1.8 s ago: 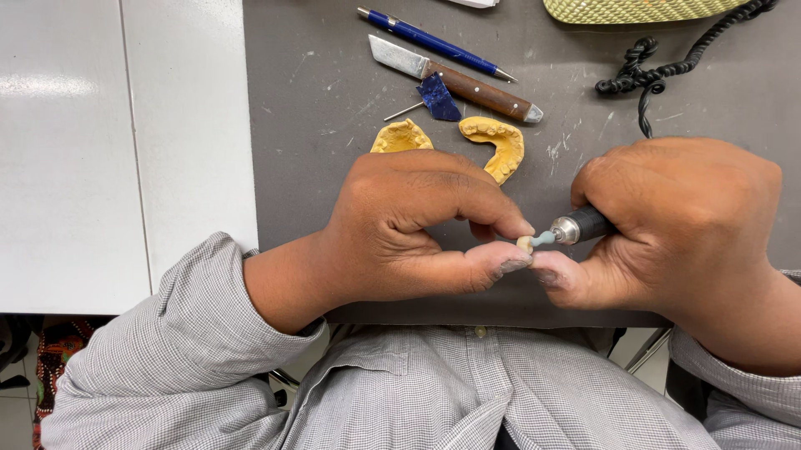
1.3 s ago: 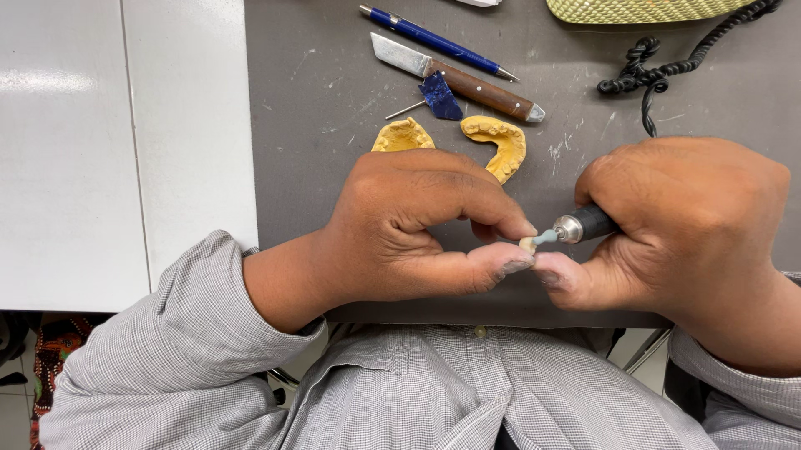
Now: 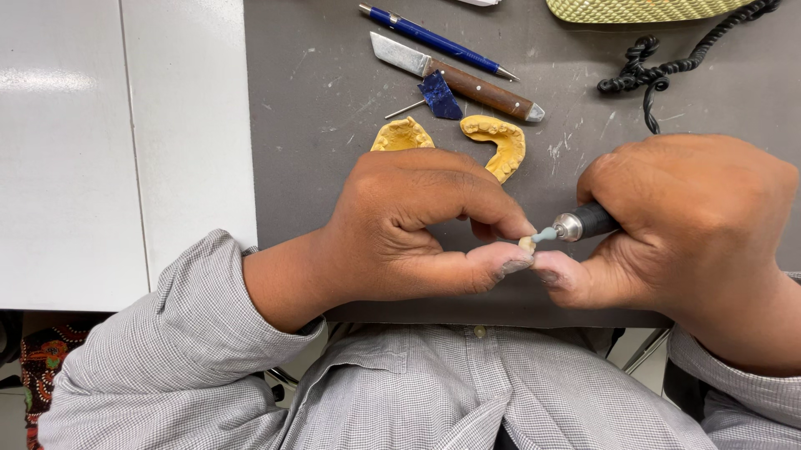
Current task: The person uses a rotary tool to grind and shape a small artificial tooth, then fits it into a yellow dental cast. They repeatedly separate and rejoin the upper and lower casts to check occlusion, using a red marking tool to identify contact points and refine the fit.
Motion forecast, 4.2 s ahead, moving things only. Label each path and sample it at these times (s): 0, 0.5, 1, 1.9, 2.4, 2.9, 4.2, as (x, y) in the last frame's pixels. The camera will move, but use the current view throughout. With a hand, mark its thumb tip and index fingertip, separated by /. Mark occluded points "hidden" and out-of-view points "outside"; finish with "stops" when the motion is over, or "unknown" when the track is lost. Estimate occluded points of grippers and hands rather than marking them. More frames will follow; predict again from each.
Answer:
small artificial tooth: (527, 244) (526, 242) (531, 243) (530, 221) (523, 224) stops
black rotary tool: (607, 217) (606, 216) (644, 229) (635, 249) (599, 212) stops
left hand: (517, 260)/(513, 235) (516, 260)/(514, 231) (518, 258)/(515, 239) (510, 235)/(499, 234) stops
right hand: (517, 252)/(604, 210) (514, 251)/(608, 208) (537, 276)/(584, 191) (530, 240)/(576, 199) (506, 241)/(584, 210) stops

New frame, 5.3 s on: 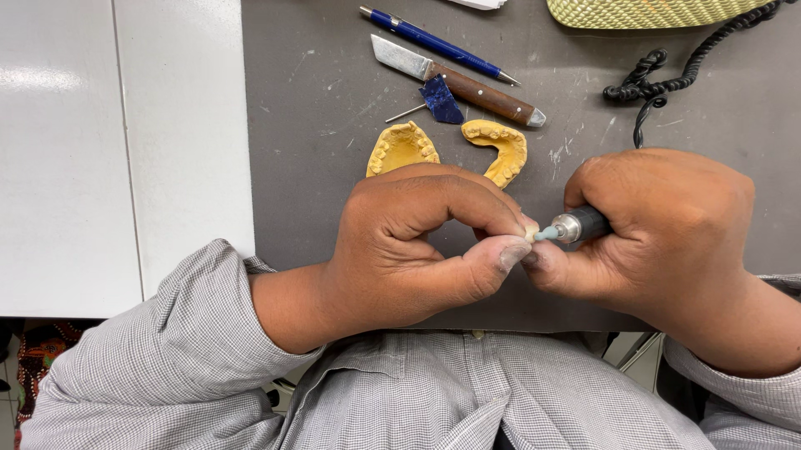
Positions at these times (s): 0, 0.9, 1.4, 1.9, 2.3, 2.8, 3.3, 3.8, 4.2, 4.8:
small artificial tooth: (531, 233) (532, 234) (533, 234) (531, 234) (528, 222) (532, 224) (529, 221) (528, 219) (527, 216) (532, 223)
left hand: (513, 249)/(511, 240) (513, 252)/(512, 238) (514, 252)/(511, 238) (513, 253)/(509, 239) (504, 232)/(506, 234) stops

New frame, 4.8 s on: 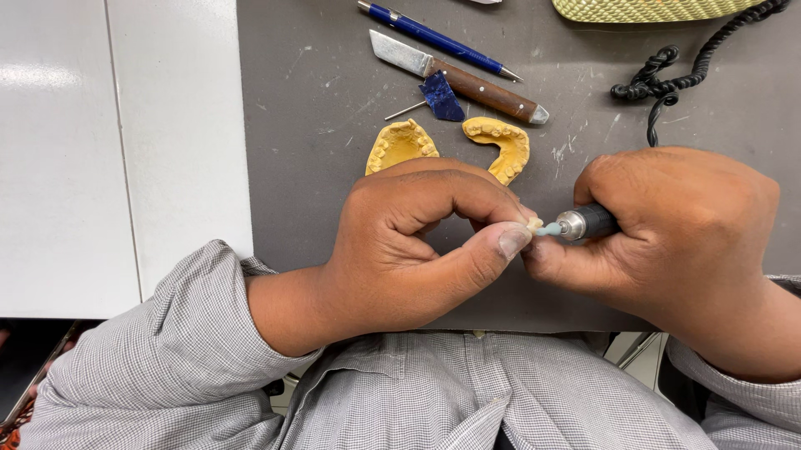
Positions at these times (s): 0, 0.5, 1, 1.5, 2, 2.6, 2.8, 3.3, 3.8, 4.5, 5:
small artificial tooth: (534, 225) (534, 224) (533, 224) (532, 223) (533, 222) (468, 119) (477, 135) (543, 226) (595, 152) (590, 133) (510, 241)
black rotary tool: (606, 219) (605, 218) (613, 215) (607, 215) (610, 214) (637, 119) (644, 133) (648, 163) stops
yellow upper dental cast with palate: (402, 146) (402, 146) (402, 146) (402, 146) (402, 146) (402, 146) (402, 146) (402, 146) (402, 146) (425, 149) (413, 177)
left hand: (510, 236)/(516, 228) (511, 240)/(515, 228) (510, 239)/(513, 226) (506, 237)/(512, 229) (503, 234)/(507, 226) (439, 144)/(449, 129) (450, 158)/(459, 140) (514, 235)/(519, 221) (425, 196)/(445, 115) (418, 177)/(450, 110) (417, 175)/(429, 139)
right hand: (513, 240)/(600, 221) (513, 242)/(600, 220) (520, 233)/(606, 216) (521, 231)/(604, 217) (523, 229)/(604, 218) (615, 128)/(656, 101) (607, 132)/(659, 87) (538, 240)/(569, 214) (592, 167)/(611, 147) (588, 146)/(603, 130) (526, 253)/(518, 230)

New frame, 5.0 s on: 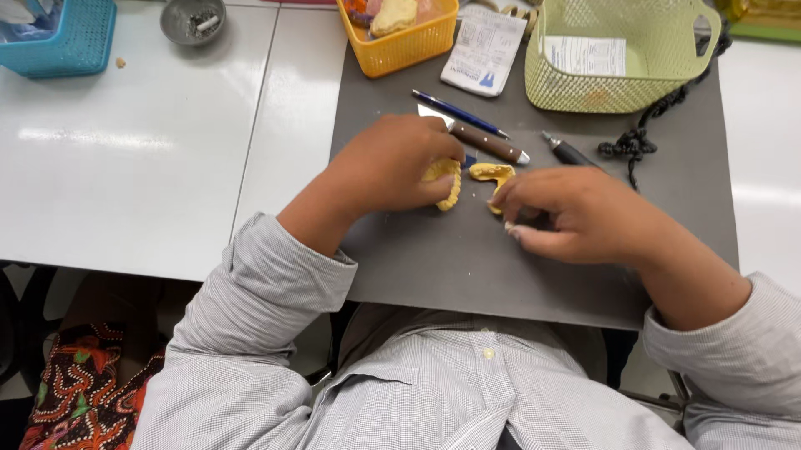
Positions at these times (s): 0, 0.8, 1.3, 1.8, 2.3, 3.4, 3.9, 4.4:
small artificial tooth: (509, 228) (512, 204) (502, 208) (503, 205) hidden (530, 196) (520, 184) (513, 196)
yellow horseshoe-shaped lower dental cast: (498, 176) (497, 189) (494, 186) (498, 194) (502, 188) (518, 213) (521, 187) (519, 208)
yellow upper dental cast with palate: (444, 183) hidden hidden hidden hidden (439, 150) stops
left hand: (447, 181)/(456, 161) (503, 218)/(500, 167) (493, 216)/(483, 172) (488, 213)/(492, 186) (487, 201)/(491, 181) (519, 231)/(521, 185) (507, 193)/(508, 177) (501, 201)/(497, 179)
right hand: (521, 236)/(515, 220) (517, 214)/(525, 203) (512, 217)/(512, 207) (512, 207)/(513, 200) (508, 226)/(508, 203) (531, 218)/(549, 183) (534, 203)/(534, 172) (529, 219)/(529, 185)

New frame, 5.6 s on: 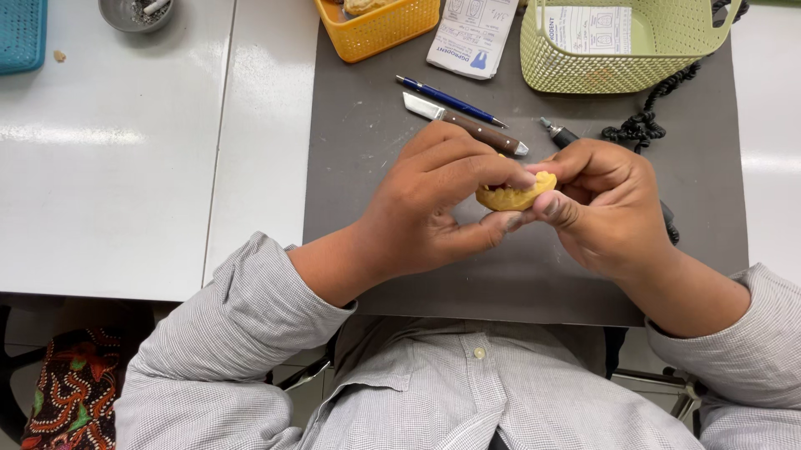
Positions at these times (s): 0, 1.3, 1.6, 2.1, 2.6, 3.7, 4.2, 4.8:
small artificial tooth: (526, 185) (545, 188) (525, 218) (514, 241) (499, 245) (513, 239) (416, 78) hidden
yellow horseshoe-shaped lower dental cast: (513, 195) (528, 183) (525, 188) (534, 211) (521, 218) (522, 207) (412, 64) (274, 8)
yellow upper dental cast with palate: (429, 164) (429, 164) (429, 164) (429, 164) (429, 164) (429, 164) (429, 164) (412, 191)
left hand: (513, 219)/(527, 180) (503, 204)/(517, 142) (510, 242)/(532, 146) (492, 260)/(541, 175) (482, 261)/(539, 197) (516, 282)/(544, 167) (420, 112)/(422, 54) (220, 29)/(305, 9)
right hand: (552, 202)/(538, 182) (544, 226)/(556, 204) (513, 243)/(544, 223) (525, 262)/(531, 243) (511, 264)/(508, 246) (538, 246)/(534, 239) (487, 235)/(477, 177) (438, 218)/(411, 157)

